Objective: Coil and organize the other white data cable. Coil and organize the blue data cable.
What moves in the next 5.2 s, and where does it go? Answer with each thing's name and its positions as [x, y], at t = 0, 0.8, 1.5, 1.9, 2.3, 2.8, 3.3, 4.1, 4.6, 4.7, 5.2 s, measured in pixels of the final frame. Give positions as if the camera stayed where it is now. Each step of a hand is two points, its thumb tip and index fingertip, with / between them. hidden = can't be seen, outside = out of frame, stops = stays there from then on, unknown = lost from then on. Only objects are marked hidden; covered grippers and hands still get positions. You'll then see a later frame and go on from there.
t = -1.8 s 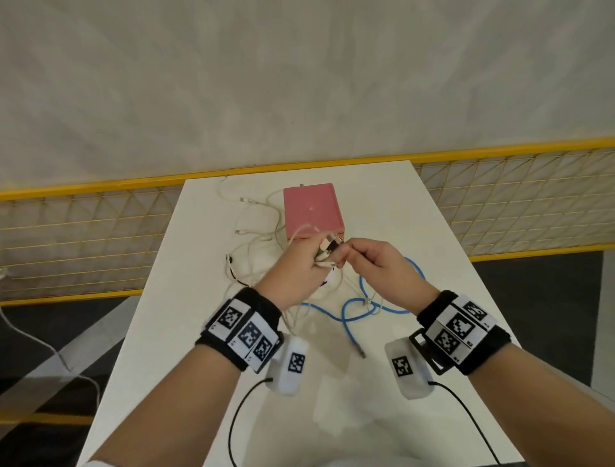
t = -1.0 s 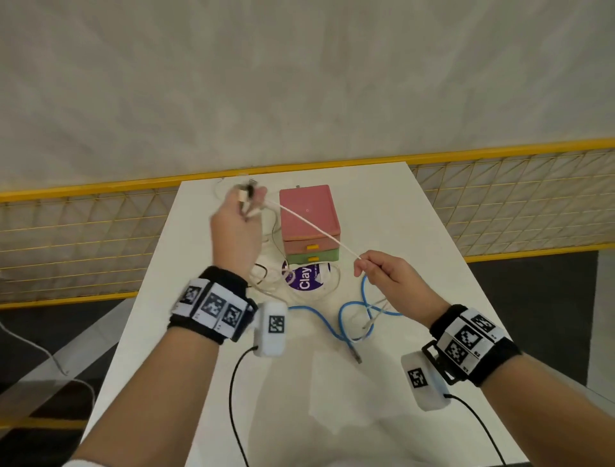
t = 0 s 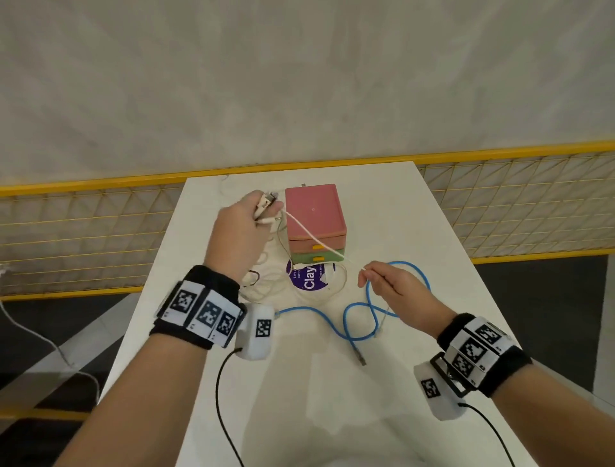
bundle of white data cables: [269, 214] [255, 235] [285, 289] [290, 247] [280, 250] [292, 216] [296, 219] [331, 225] [342, 239] [341, 239] [312, 224]
blue data cable: [359, 310] [359, 310] [374, 294] [353, 316] [335, 268] [395, 260] [378, 299] [408, 272] [409, 263] [408, 265] [368, 258]
left hand: [277, 202]/[273, 205] [262, 222]/[253, 202] [305, 280]/[297, 295] [316, 232]/[315, 243] [279, 183]/[282, 206] [317, 197]/[314, 225] [321, 201]/[320, 219] [368, 221]/[346, 219] [351, 207]/[360, 218] [344, 204]/[354, 212] [301, 158]/[295, 182]
right hand: [367, 271]/[360, 287] [327, 213]/[309, 160] [364, 316]/[354, 311] [329, 250]/[327, 247] [355, 292]/[350, 298] [392, 192]/[385, 188] [379, 226]/[365, 216] [318, 254]/[312, 260] [320, 251]/[328, 259] [317, 252]/[326, 261] [320, 263]/[328, 276]

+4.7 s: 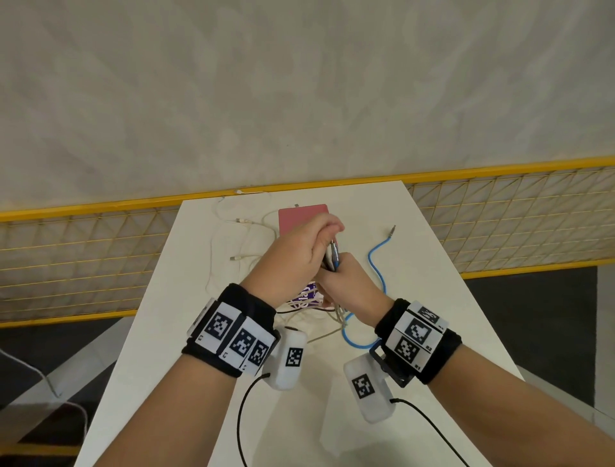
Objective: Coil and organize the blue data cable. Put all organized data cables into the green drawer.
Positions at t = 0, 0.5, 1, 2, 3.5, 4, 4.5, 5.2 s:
bundle of white data cables: [330, 259] [301, 245] [336, 323] [335, 308] [324, 247] [337, 294] [324, 221] [294, 198]
blue data cable: [381, 284] [342, 277] [350, 328] [335, 257] [333, 236] [332, 223] [332, 210] [288, 180]
left hand: [331, 225]/[341, 233] [289, 184]/[285, 206] [345, 246]/[352, 235] [330, 228]/[335, 236] [305, 200]/[281, 241] [318, 211]/[317, 216] [299, 180]/[269, 227] [239, 132]/[226, 191]
right hand: [308, 271]/[316, 281] [311, 283]/[318, 295] [328, 266]/[323, 280] [318, 258]/[318, 269] [346, 251]/[343, 207] [308, 251]/[307, 259] [349, 230]/[348, 224] [362, 281]/[367, 280]

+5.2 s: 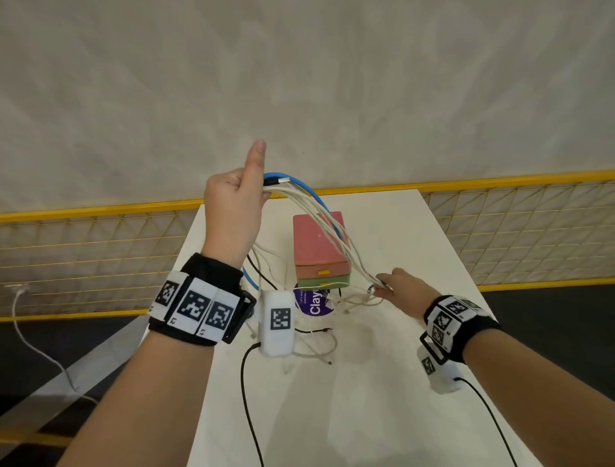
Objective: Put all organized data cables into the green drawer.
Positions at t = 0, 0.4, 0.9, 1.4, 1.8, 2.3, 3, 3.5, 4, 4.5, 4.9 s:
bundle of white data cables: [309, 205] [309, 202] [339, 261] [341, 224] [356, 281] [342, 250] [334, 262] [338, 250] [362, 305] [336, 254] [383, 314]
blue data cable: [306, 189] [309, 186] [349, 249] [346, 207] [423, 240] [369, 261] [383, 313] [376, 308] [368, 303] [348, 261] [389, 322]
left hand: [259, 141]/[246, 198] [249, 146]/[241, 201] [332, 195]/[326, 206] [312, 258]/[313, 266] [352, 248]/[354, 250] [302, 259]/[299, 263] [340, 265]/[340, 258] [343, 230]/[355, 211] [359, 236]/[372, 221] [324, 223]/[325, 232] [384, 301]/[375, 223]
right hand: [375, 290]/[381, 289] [396, 285]/[397, 261] [336, 239]/[325, 223] [393, 204]/[386, 192] [356, 243]/[344, 232] [378, 289]/[374, 227] [337, 263]/[330, 250] [325, 259]/[324, 262] [324, 249]/[316, 238] [326, 264]/[335, 274] [338, 276]/[341, 278]

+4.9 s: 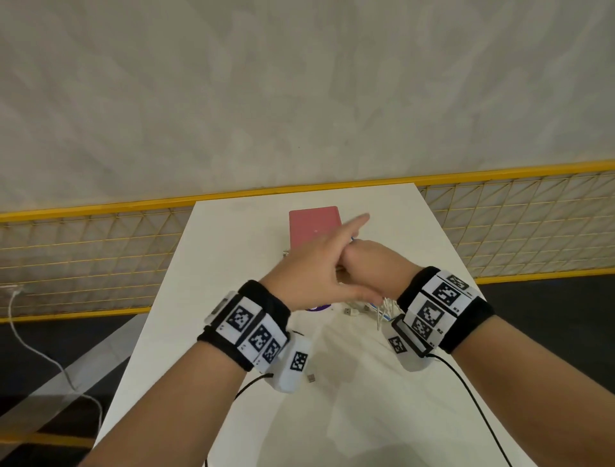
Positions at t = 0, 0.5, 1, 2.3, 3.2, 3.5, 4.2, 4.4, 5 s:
bundle of white data cables: [380, 308] [347, 247] [318, 219] [280, 226] [333, 241] [325, 221] [314, 221] [317, 228] [291, 237]
blue data cable: [385, 316] [352, 255] [318, 211] [257, 199] [314, 246] [290, 229] [285, 224] [304, 232] [302, 237]
left hand: [380, 295]/[370, 216] [331, 244]/[331, 261] [343, 228]/[338, 229] [294, 186]/[300, 213] [336, 248]/[332, 258] [320, 225]/[307, 246] [323, 223]/[306, 246] [339, 230]/[331, 242] [297, 211]/[307, 221]
right hand: [334, 271]/[337, 273] [353, 261]/[358, 268] [327, 251]/[325, 262] [310, 286]/[313, 297] [343, 264]/[343, 254] [350, 242]/[345, 241] [337, 240]/[338, 249] [330, 245]/[324, 249] [325, 264]/[318, 237]

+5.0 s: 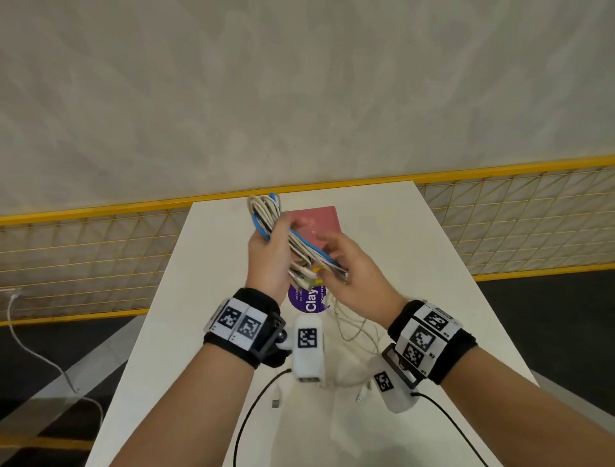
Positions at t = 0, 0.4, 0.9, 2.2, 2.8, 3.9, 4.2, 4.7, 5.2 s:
bundle of white data cables: [286, 241] [263, 217] [286, 240] [302, 239] [288, 239] [304, 254] [310, 256] [311, 255] [297, 252]
blue data cable: [298, 241] [256, 214] [283, 254] [299, 237] [295, 246] [307, 264] [314, 265] [312, 260] [303, 262]
left hand: [292, 214]/[302, 224] [289, 194]/[283, 214] [320, 233]/[317, 244] [325, 231]/[322, 241] [312, 228]/[308, 236] [327, 265]/[323, 254] [335, 262]/[326, 246] [336, 258]/[320, 239] [317, 245]/[312, 244]
right hand: [322, 267]/[314, 240] [308, 302]/[317, 230] [336, 265]/[330, 270] [321, 271]/[313, 261] [327, 288]/[327, 282] [346, 260]/[346, 220] [355, 248]/[343, 254] [332, 248]/[308, 253] [334, 275]/[324, 277]

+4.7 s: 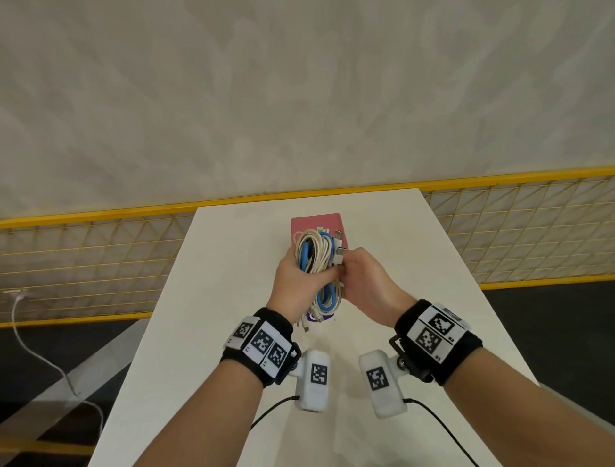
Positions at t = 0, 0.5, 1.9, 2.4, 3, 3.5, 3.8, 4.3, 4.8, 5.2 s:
bundle of white data cables: [316, 265] [302, 261] [312, 263] [313, 265] [331, 295] [326, 292] [321, 287] [322, 289] [322, 291] [327, 293]
blue data cable: [317, 270] [308, 271] [310, 265] [311, 266] [335, 297] [324, 292] [339, 287] [335, 288] stops
green drawer: [326, 287] [326, 287] [326, 287] [314, 298] [323, 303] stops
left hand: [342, 268]/[326, 248] [323, 254]/[318, 253] [320, 280]/[306, 264] [315, 283]/[305, 266] [328, 304]/[325, 305] [324, 304]/[308, 289] [329, 302]/[309, 288] [326, 317]/[310, 296] [329, 310]/[305, 288] [341, 304]/[309, 289]
right hand: [338, 257]/[313, 263] [339, 285]/[329, 286] [338, 301]/[352, 291] [343, 319]/[356, 316] [337, 322]/[341, 277] [332, 326]/[335, 286] [329, 330]/[322, 282] [332, 336]/[324, 295] [331, 322]/[326, 284] [346, 308]/[349, 303]

